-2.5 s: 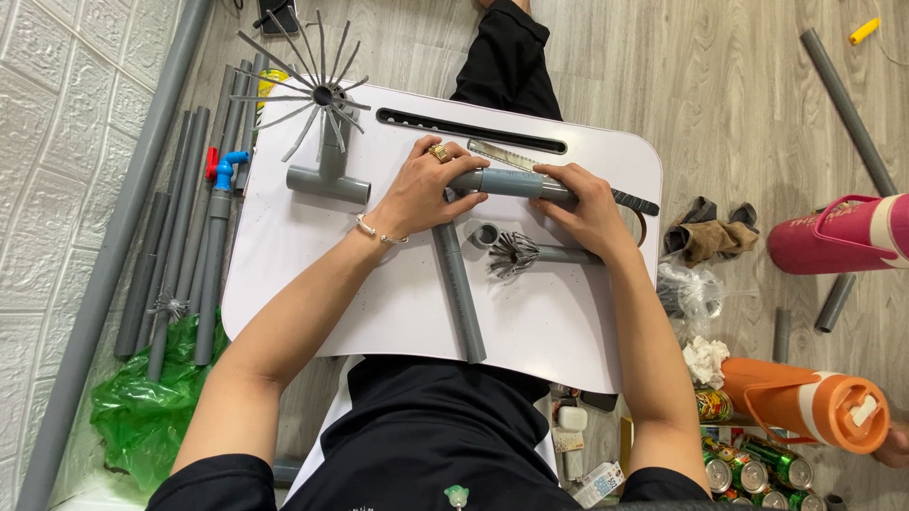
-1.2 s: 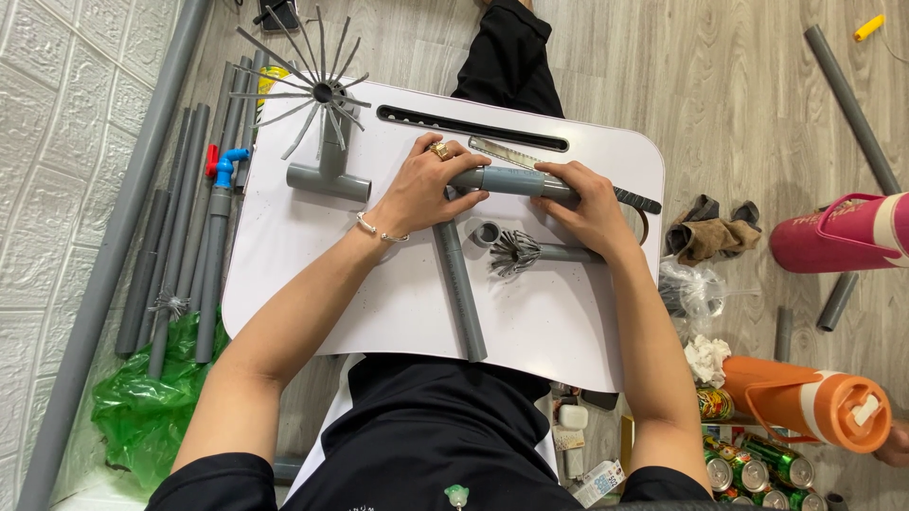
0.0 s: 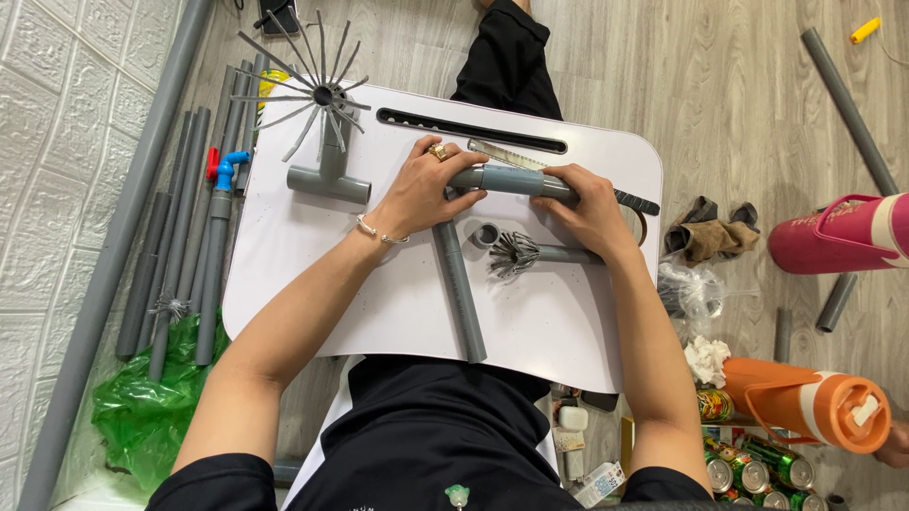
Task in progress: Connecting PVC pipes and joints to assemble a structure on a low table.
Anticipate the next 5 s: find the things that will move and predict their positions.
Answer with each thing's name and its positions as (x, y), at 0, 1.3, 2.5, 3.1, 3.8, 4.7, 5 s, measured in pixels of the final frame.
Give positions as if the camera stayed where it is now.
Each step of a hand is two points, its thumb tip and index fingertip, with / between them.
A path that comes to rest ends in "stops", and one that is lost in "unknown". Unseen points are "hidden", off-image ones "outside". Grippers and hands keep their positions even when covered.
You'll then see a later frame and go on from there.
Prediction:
gray PVC pipe assembly with joints: (508, 180) (514, 177) (521, 165) (512, 177) stops
hacksaw blade with black handle: (541, 168) (541, 168) (541, 168) (541, 168) (541, 168) (541, 168) (664, 193)
left hand: (483, 194)/(485, 158) (481, 187)/(483, 125) (484, 183)/(464, 110) (483, 188)/(482, 154) stops
right hand: (534, 201)/(540, 174) (541, 202)/(544, 180) (549, 197)/(548, 179) (541, 207)/(544, 172) (549, 196)/(553, 158) (554, 209)/(566, 157) (575, 200)/(587, 169)

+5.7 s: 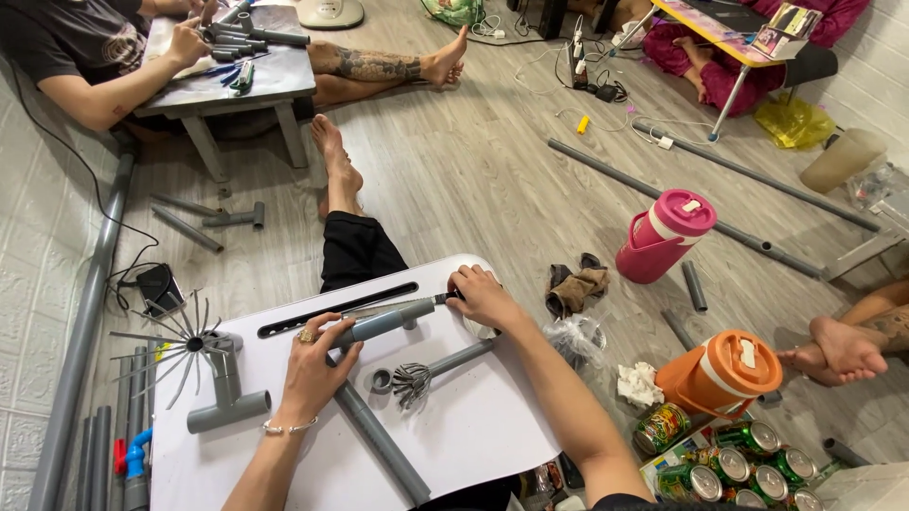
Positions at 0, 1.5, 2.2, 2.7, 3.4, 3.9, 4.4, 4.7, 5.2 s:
hacksaw blade with black handle: (420, 301) (411, 300) (394, 281) (396, 270) (381, 273) (369, 275) (347, 273) (352, 262) (350, 303)
right hand: (447, 302)/(453, 292) (448, 300)/(444, 289) (426, 309)/(429, 313) (434, 296)/(430, 285) (446, 292)/(429, 274) (421, 312)/(403, 289) (414, 317)/(388, 286) (419, 314)/(396, 280) (415, 330)/(385, 300)

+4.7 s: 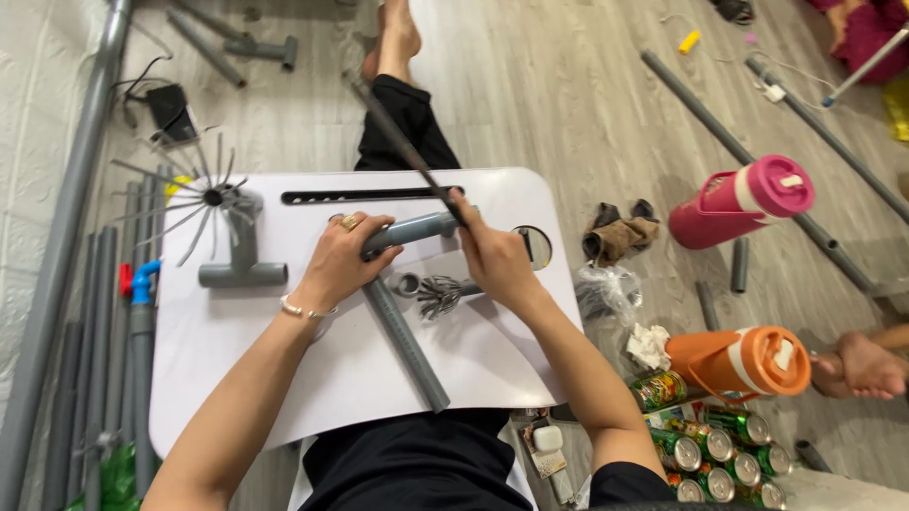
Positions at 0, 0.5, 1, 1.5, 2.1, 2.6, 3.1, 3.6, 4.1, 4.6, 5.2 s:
hacksaw blade with black handle: (412, 155) (399, 201) (400, 181) (491, 129) (442, 157) (414, 164) (397, 193) (421, 202) (442, 163) (436, 172) (434, 166)
right hand: (465, 233)/(451, 189) (455, 248)/(431, 207) (456, 242)/(437, 197) (483, 203)/(486, 203) (483, 218)/(469, 200) (470, 239)/(448, 201) (464, 236)/(448, 213) (469, 236)/(453, 201) (490, 225)/(480, 198) (469, 239)/(460, 203) (468, 237)/(458, 195)

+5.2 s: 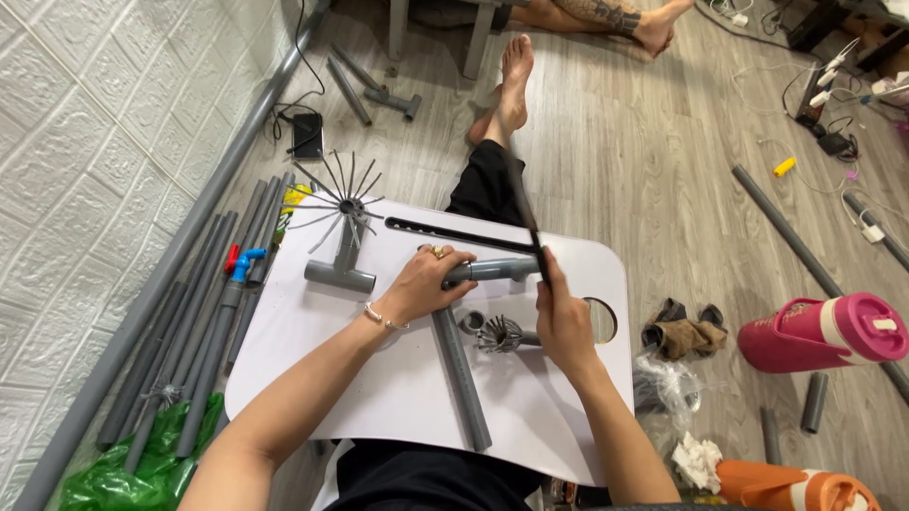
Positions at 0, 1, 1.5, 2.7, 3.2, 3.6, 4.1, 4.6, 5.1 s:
hacksaw blade with black handle: (527, 216) (466, 218) (511, 205) (487, 218) (470, 226) (478, 218) (562, 176) (556, 192) (515, 197)
right hand: (542, 286)/(543, 246) (513, 291)/(506, 254) (530, 279)/(529, 254) (532, 289)/(522, 256) (518, 294)/(507, 259) (523, 286)/(514, 252) (569, 251)/(567, 237) (573, 263)/(584, 232) (537, 274)/(534, 234)

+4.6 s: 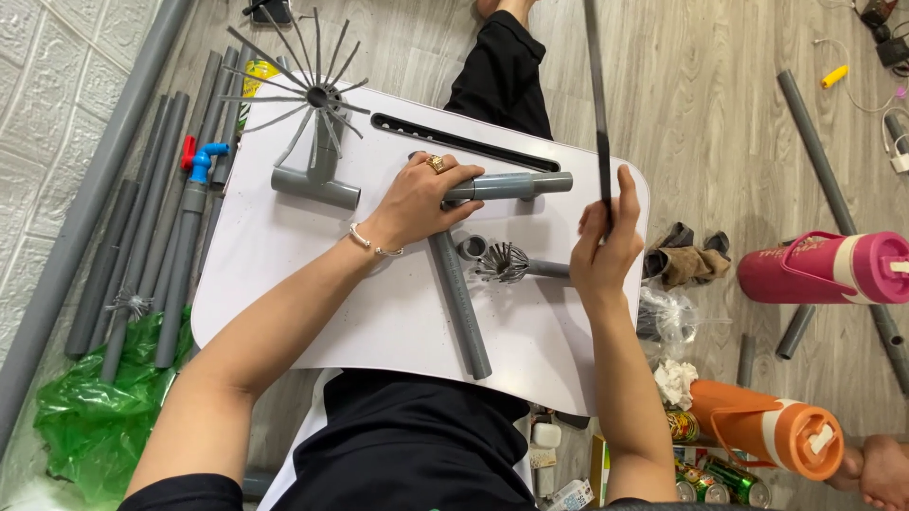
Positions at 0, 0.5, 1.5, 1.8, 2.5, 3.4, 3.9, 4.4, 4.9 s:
hacksaw blade with black handle: (599, 111) (549, 113) (616, 226) (763, 150) (642, 86) (515, 128) (583, 107) (514, 164) (496, 156)
right hand: (604, 203)/(625, 167) (561, 213)/(567, 165) (597, 208)/(598, 192) (622, 201)/(615, 186) (612, 195)/(613, 161) (562, 224)/(550, 192) (578, 219)/(566, 227) (544, 226)/(548, 235) (542, 220)/(548, 232)

